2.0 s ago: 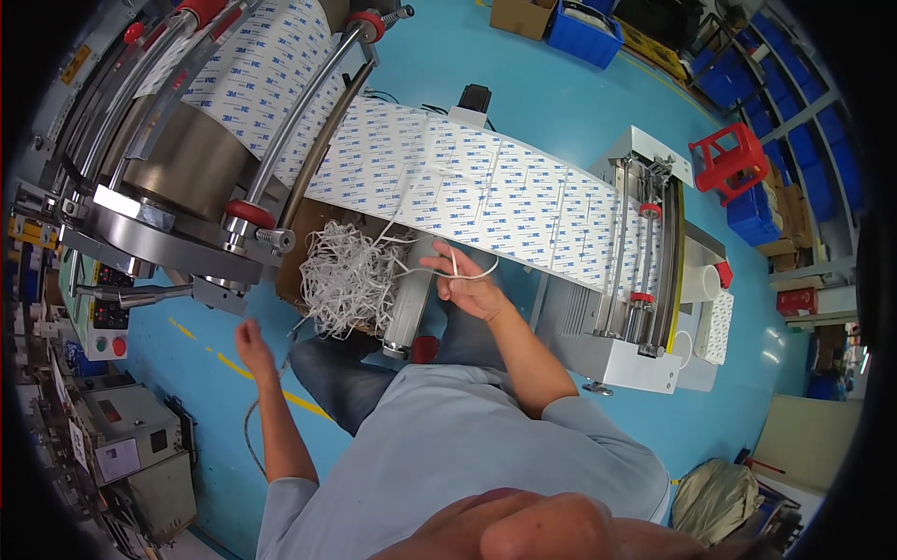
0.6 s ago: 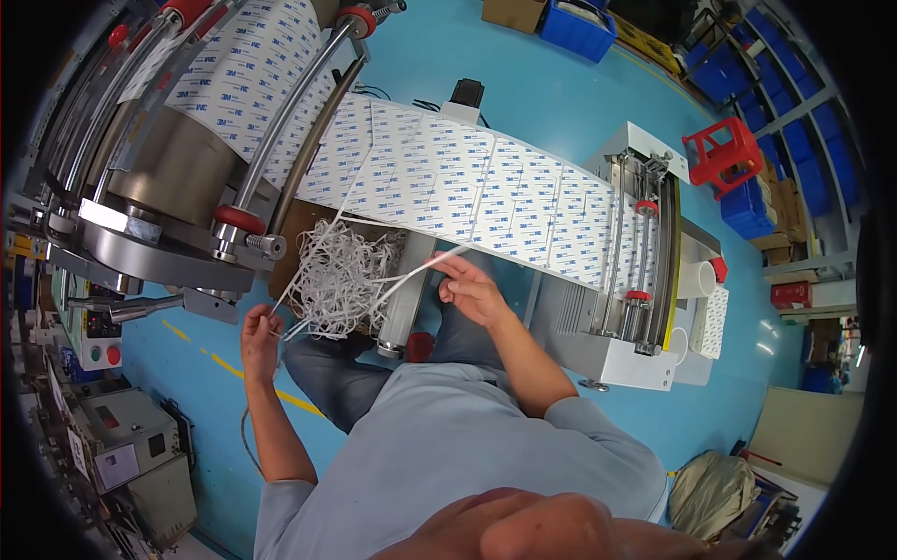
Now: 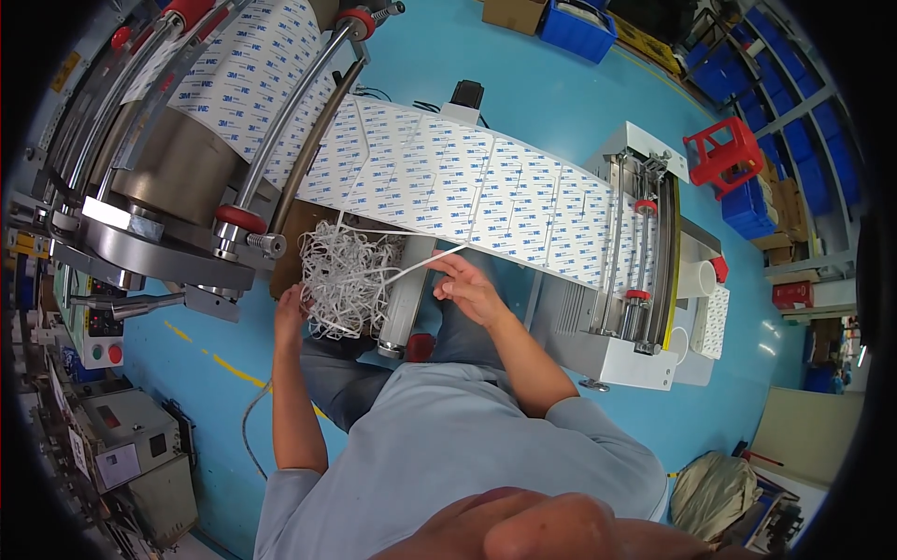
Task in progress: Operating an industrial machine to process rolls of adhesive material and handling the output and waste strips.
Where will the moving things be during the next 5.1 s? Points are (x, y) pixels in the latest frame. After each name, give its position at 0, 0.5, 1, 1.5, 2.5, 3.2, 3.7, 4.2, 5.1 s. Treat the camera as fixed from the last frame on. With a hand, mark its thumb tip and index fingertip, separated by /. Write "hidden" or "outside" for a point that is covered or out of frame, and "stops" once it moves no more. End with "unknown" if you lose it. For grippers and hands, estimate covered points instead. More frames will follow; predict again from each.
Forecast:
thin white waste strip: (336, 228) (362, 221) (315, 221) (276, 213) (275, 216) (250, 225) (258, 195) (232, 200) (180, 201)
thin white waste strip: (432, 259) (454, 269) (403, 254) (366, 251) hidden (321, 250) (326, 264) (336, 265) (256, 214)
left hand: (291, 287)/(301, 288) (319, 280)/(309, 273) (295, 244)/(307, 258) (242, 268)/(253, 272) (238, 272)/(247, 276) (184, 292)/(190, 293) (248, 220)/(256, 213) (228, 222)/(238, 228) (158, 255)/(162, 259)
right hand: (448, 285)/(436, 255) (446, 279)/(439, 251) (392, 276)/(386, 258) (375, 272)/(370, 249) unknown

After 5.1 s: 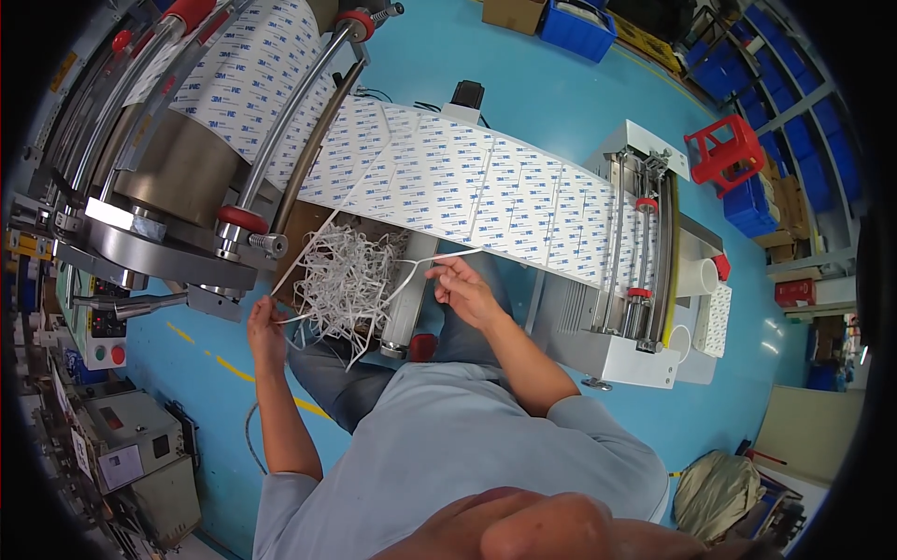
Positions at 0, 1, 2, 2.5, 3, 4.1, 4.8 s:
thin white waste strip: (317, 235) (324, 238) (249, 236) (313, 212) (332, 206) (218, 207) (211, 210)
thin white waste strip: (429, 259) (437, 271) (351, 246) (377, 251) (384, 260) (299, 238) (304, 245)
left hand: (265, 298)/(271, 302) (278, 309)/(284, 302) (202, 325)/(207, 325) (242, 294)/(243, 290) (331, 224)/(342, 227) (190, 265)/(197, 270) (191, 271)/(196, 273)
right hand: (445, 277)/(437, 260) (440, 280)/(431, 261) (342, 266)/(340, 233) (362, 255)/(356, 244) (368, 267)/(366, 253) (290, 257)/(287, 236) (296, 253)/(295, 235)

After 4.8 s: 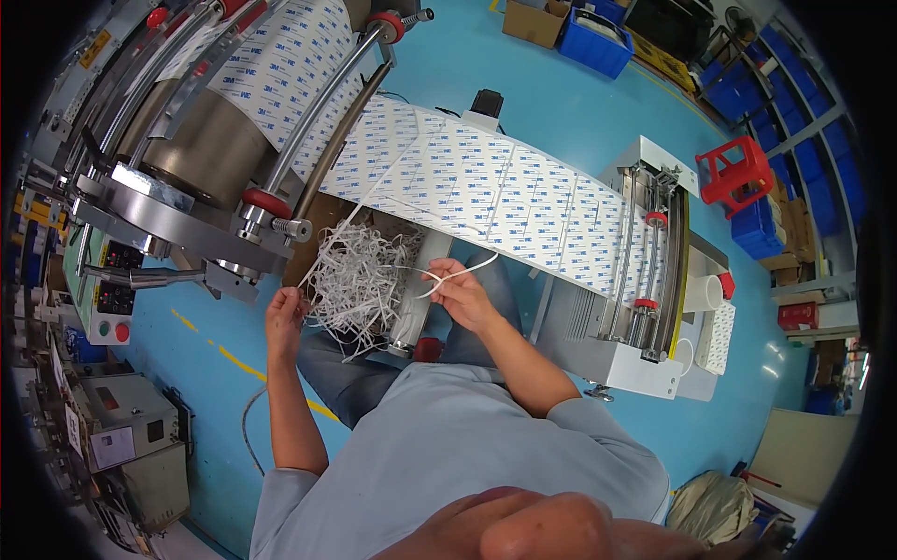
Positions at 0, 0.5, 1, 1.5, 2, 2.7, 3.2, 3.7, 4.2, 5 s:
thin white waste strip: (341, 228) (332, 233) (283, 221) (336, 200) (330, 202) (279, 199) (248, 196) (248, 197) (245, 196) (225, 197)
thin white waste strip: (447, 277) (442, 274) (382, 251) (382, 257) (387, 258) (341, 253) (323, 229) (325, 230) (323, 239) (264, 202)
left hand: (292, 291)/(298, 293) (283, 295)/(288, 299) (234, 297)/(242, 301) (269, 258)/(274, 254) (318, 222)/(328, 230) (239, 243)/(239, 256) (210, 253)/(214, 258) (211, 254)/(215, 260) (209, 255)/(212, 261) (179, 267)/(185, 270)
right hand: (440, 285)/(433, 265) (436, 287)/(427, 260) (364, 267)/(357, 234) (367, 266)/(361, 239) (371, 277)/(364, 251) (327, 260)/(323, 237) (306, 251)/(304, 229) (320, 248)/(318, 223) (318, 249)/(316, 223) (255, 237)/(256, 207)

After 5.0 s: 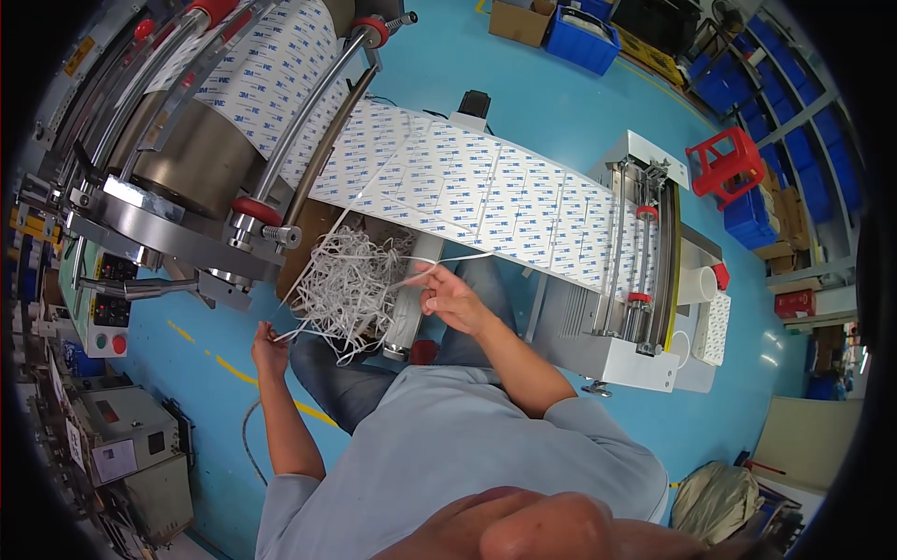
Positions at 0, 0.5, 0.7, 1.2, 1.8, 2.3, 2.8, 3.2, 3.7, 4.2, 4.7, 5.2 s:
thin white waste strip: (325, 238) (397, 233) (417, 240) (419, 237) (315, 220) (338, 259) (322, 228) (314, 224) (272, 222) (281, 206) (278, 210) (295, 211)
thin white waste strip: (435, 263) (447, 281) (451, 281) (442, 281) (359, 257) (366, 262) (350, 246) (341, 247) (277, 231) (297, 227) (352, 233) (269, 237)
left hand: (259, 321)/(268, 324) (326, 274)/(329, 263) (392, 266)/(400, 255) (418, 265)/(418, 265) (267, 261)/(276, 270) (310, 291)/(319, 280) (293, 273)/(297, 278) (282, 268)/(286, 268) (211, 280)/(213, 289) (198, 262)/(211, 261) (326, 234)/(325, 220) (226, 229)/(234, 233)
right hand: (431, 304)/(418, 267) (432, 302)/(420, 268) (434, 302)/(423, 270) (410, 310)/(398, 291) (347, 265)/(340, 256) (295, 318)/(293, 317) (334, 282)/(332, 272) (343, 267)/(338, 253) (250, 240)/(248, 217) (262, 219)/(252, 228) (254, 235)/(254, 246) (279, 237)/(271, 234)

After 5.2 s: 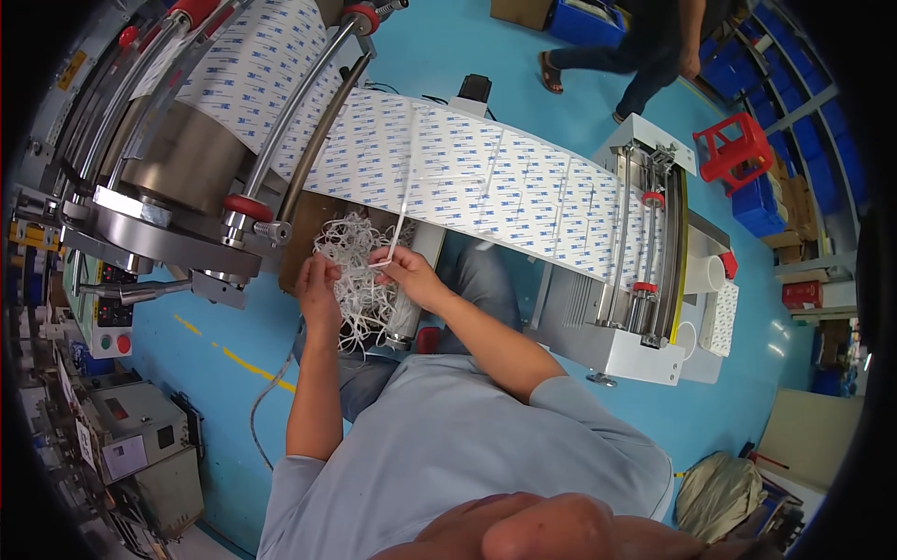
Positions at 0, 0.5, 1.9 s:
thin white waste strip: (397, 232) (340, 209) (329, 218)
thin white waste strip: (373, 265) (384, 228) (357, 230)
left hand: (317, 257)/(328, 261) (323, 233)/(317, 228) (300, 249)/(309, 260)
right hand: (382, 264)/(370, 260) (287, 283)/(286, 279) (322, 249)/(316, 262)

